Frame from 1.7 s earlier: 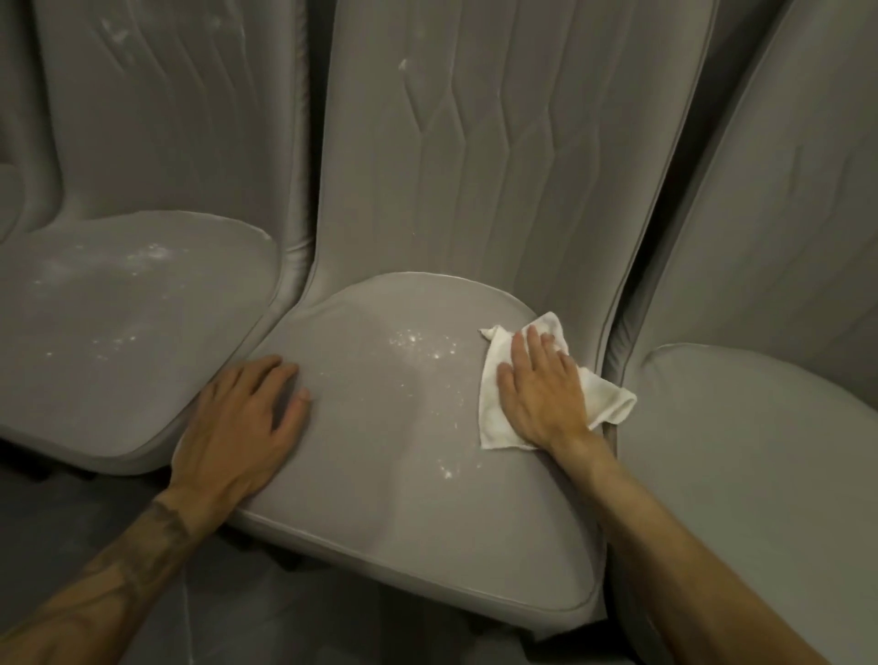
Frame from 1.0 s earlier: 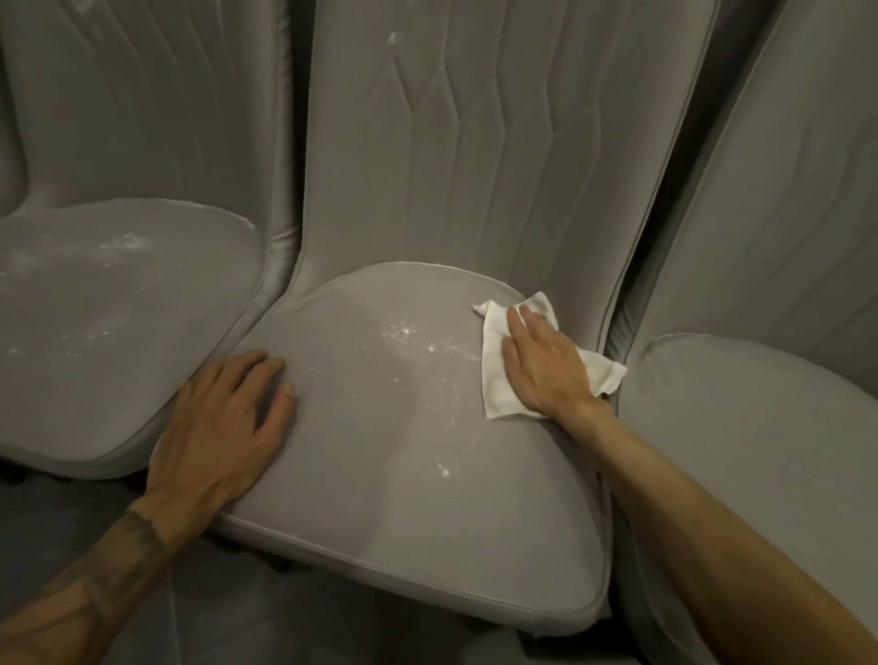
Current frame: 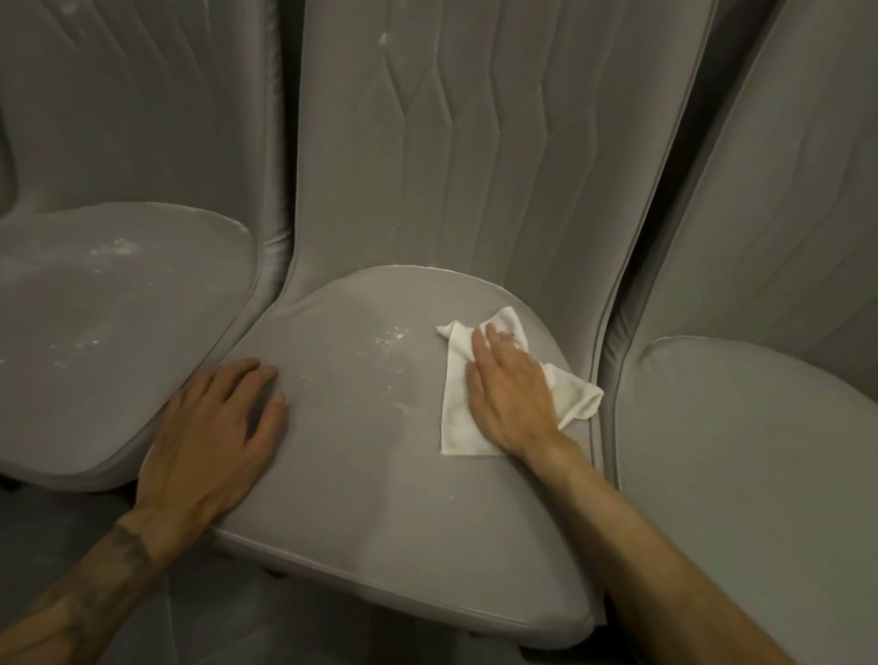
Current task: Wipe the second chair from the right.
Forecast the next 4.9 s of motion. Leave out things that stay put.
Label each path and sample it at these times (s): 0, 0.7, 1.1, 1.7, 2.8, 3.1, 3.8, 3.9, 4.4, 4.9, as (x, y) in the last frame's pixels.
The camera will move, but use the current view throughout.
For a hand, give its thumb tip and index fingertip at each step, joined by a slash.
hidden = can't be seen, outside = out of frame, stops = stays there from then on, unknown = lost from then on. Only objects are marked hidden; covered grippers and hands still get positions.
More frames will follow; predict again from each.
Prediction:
white cleaning cloth: (501, 384) (509, 340) (494, 328) (443, 311) (451, 394) (461, 403) (434, 309) (419, 309) (459, 304) (447, 297)
right hand: (474, 364)/(481, 330) (498, 319)/(500, 309) (482, 307)/(483, 294) (431, 297)/(420, 275) (431, 382)/(427, 338) (445, 386)/(444, 342) (425, 294)/(427, 281) (409, 293)/(409, 273) (457, 288)/(456, 276) (443, 283)/(443, 280)

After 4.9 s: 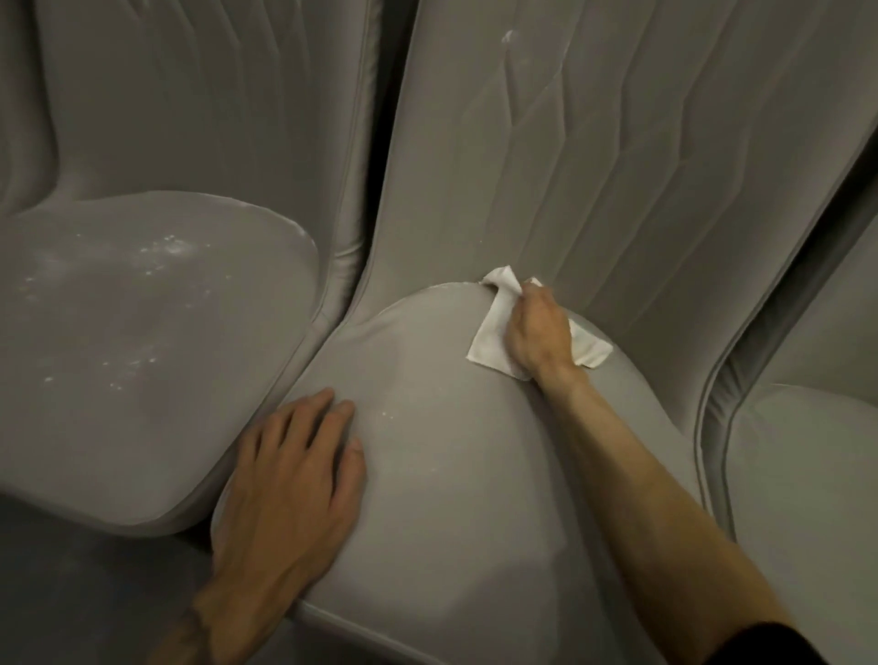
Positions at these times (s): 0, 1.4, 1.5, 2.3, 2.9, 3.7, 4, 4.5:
white cleaning cloth: (528, 326) (439, 346) (466, 323) (474, 341) (429, 415) (310, 535) outside (358, 449)
left hand: (348, 446)/(340, 415) (348, 449)/(344, 416) (348, 447)/(346, 415) (325, 441)/(327, 413) (264, 423)/(277, 414) (240, 406)/(270, 391) (271, 422)/(283, 405) (278, 421)/(288, 405)
right hand: (528, 311)/(522, 306) (427, 322)/(414, 302) (464, 304)/(450, 292) (462, 329)/(455, 307) (405, 408)/(389, 359) (282, 531)/(253, 487) outside/(537, 594) (339, 436)/(314, 390)

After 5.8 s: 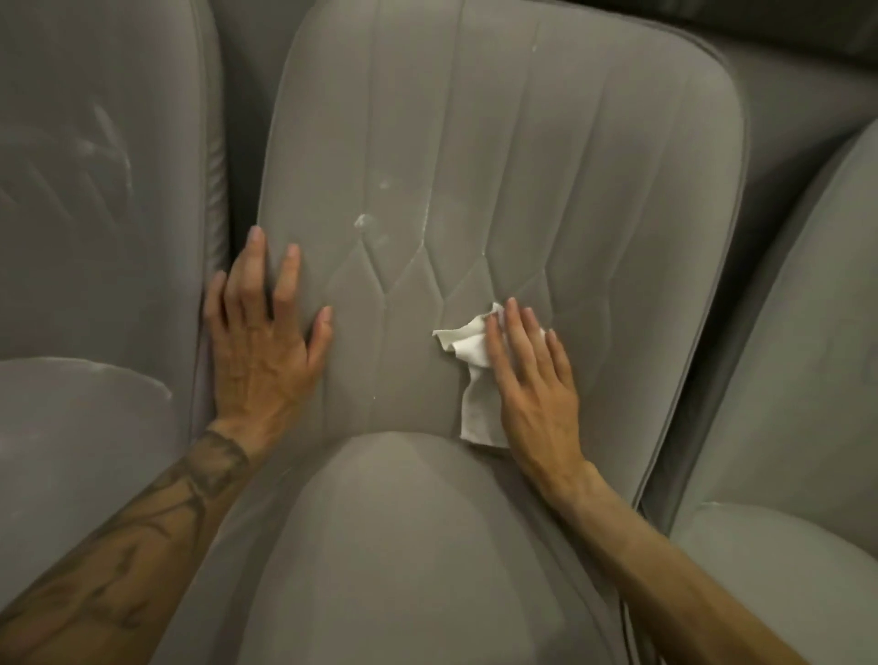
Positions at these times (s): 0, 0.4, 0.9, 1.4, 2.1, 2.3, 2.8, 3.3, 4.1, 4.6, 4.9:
white cleaning cloth: (487, 373) (590, 211) (561, 232) (529, 249) (580, 147) (504, 361) (455, 404) (509, 255) (467, 270) (459, 217) (422, 207)
right hand: (514, 356)/(503, 313) (593, 210)/(626, 132) (553, 245)/(568, 175) (507, 268)/(520, 201) (547, 167)/(588, 84) (511, 370)/(484, 325) (469, 420)/(439, 374) (511, 267)/(514, 211) (444, 293)/(447, 232) (441, 232)/(440, 165) (397, 224)/(414, 162)

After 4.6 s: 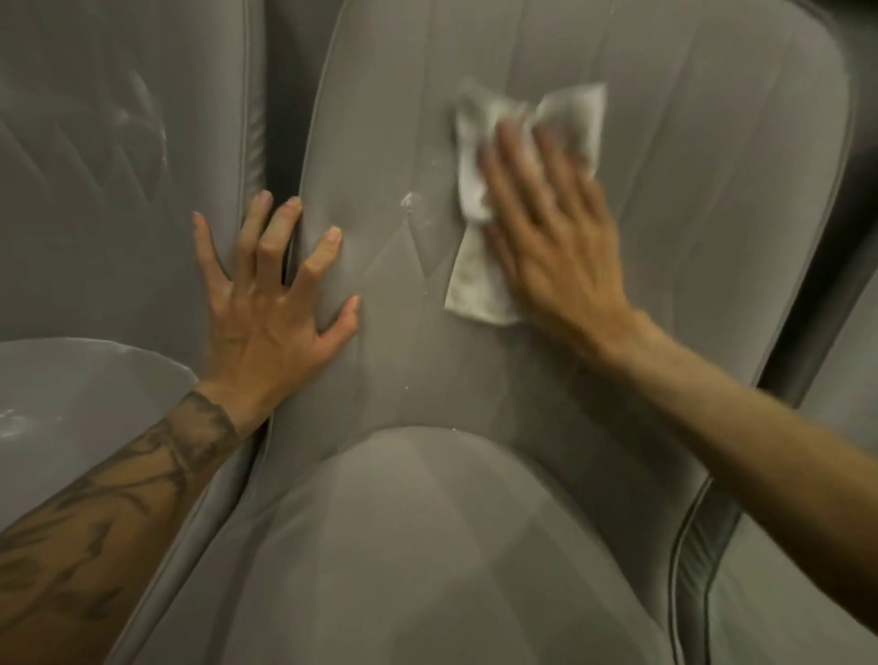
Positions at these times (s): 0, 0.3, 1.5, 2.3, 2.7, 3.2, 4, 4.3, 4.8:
white cleaning cloth: (516, 199) (475, 187) (438, 114) (405, 110) (373, 296) (292, 411) (272, 509) (372, 484) (342, 496)
left hand: (346, 290)/(318, 231) (347, 291)/(321, 233) (335, 281)/(312, 205) (348, 285)/(291, 198) (350, 318)/(283, 227) (260, 488)/(228, 428) (192, 571)/(183, 512) (190, 609)/(188, 536) (165, 647)/(168, 584)
right hand: (495, 215)/(498, 140) (447, 205)/(468, 137) (460, 90)/(473, 39) (395, 131)/(387, 54) (345, 321)/(344, 257) (286, 445)/(256, 400) (238, 571)/(217, 565) (369, 493)/(349, 462) (341, 508)/(318, 475)

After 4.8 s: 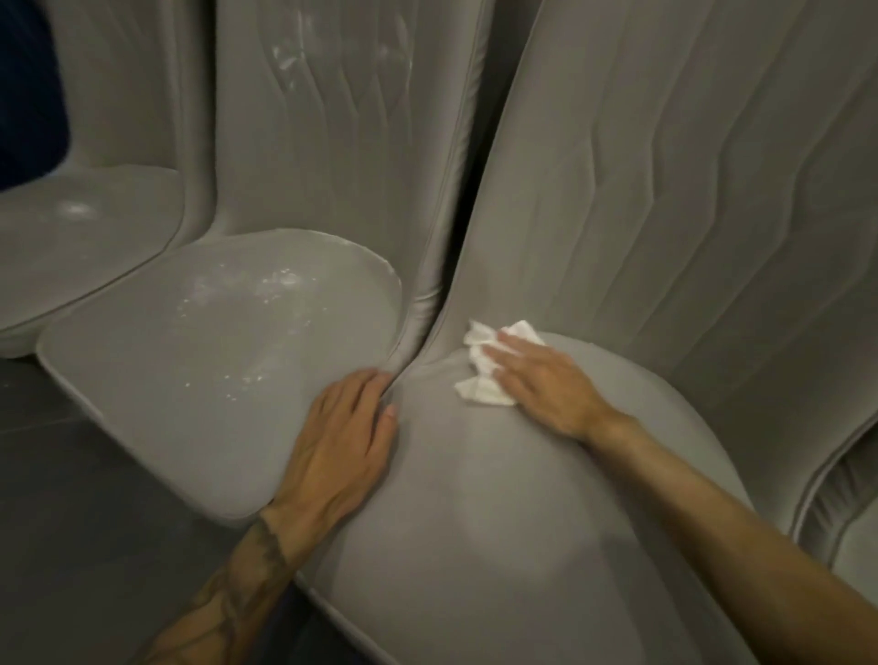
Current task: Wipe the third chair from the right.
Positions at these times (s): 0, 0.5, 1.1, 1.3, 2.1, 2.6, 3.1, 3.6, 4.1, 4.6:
white cleaning cloth: (497, 363) (456, 376) (278, 438) (281, 370) (357, 291) (288, 322) (236, 362) (286, 363) (329, 325) (341, 292)
left hand: (387, 409)/(382, 384) (375, 417)/(376, 383) (265, 394)/(302, 358) (226, 351)/(241, 319) (165, 285)/(175, 263) (154, 284)/(166, 264) (151, 283)/(167, 264) (150, 286)/(166, 269) (125, 294)/(148, 274) (132, 296)/(152, 277)
right hand: (496, 369)/(479, 346) (460, 388)/(451, 354) (284, 412)/(299, 372) (276, 356)/(295, 307) (343, 286)/(364, 264) (264, 321)/(290, 295) (224, 362)/(250, 324) (273, 357)/(306, 328) (318, 314)/(345, 297) (322, 283)/(340, 264)

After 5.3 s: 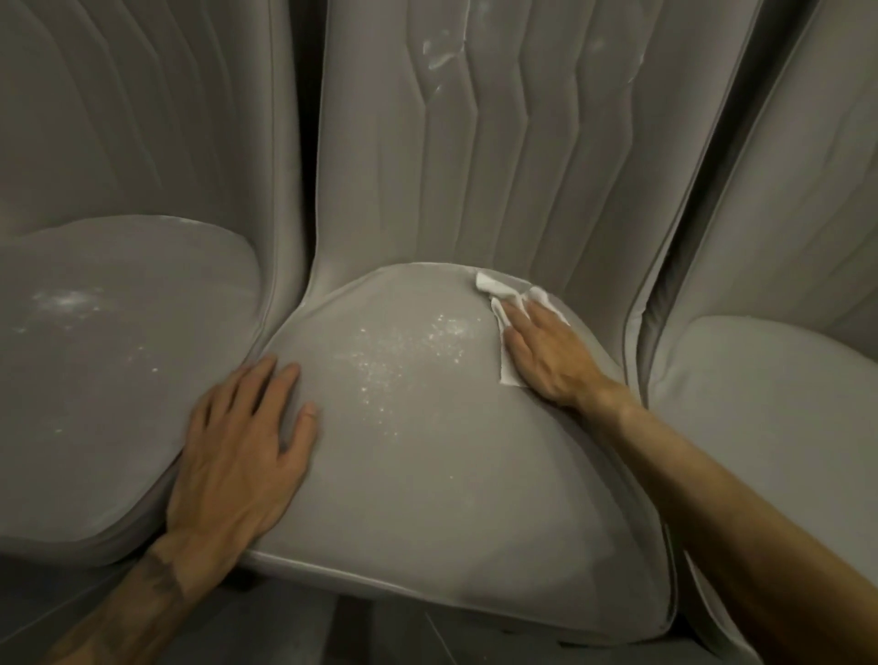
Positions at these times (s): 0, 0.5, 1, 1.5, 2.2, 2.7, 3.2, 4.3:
white cleaning cloth: (520, 326) (537, 324) (521, 305) (483, 290) (482, 293) (481, 294) (435, 398) (418, 300)
left hand: (306, 410)/(289, 372) (305, 409)/(289, 372) (304, 408)/(288, 372) (303, 410)/(289, 373) (302, 407)/(289, 372) (302, 407)/(288, 375) (299, 410)/(289, 376) (283, 407)/(285, 375)
right hand: (517, 325)/(507, 301) (539, 319)/(537, 306) (520, 297)/(519, 279) (479, 285)/(481, 277) (479, 287)/(465, 263) (477, 309)/(480, 282) (436, 436)/(430, 384) (411, 287)/(411, 272)

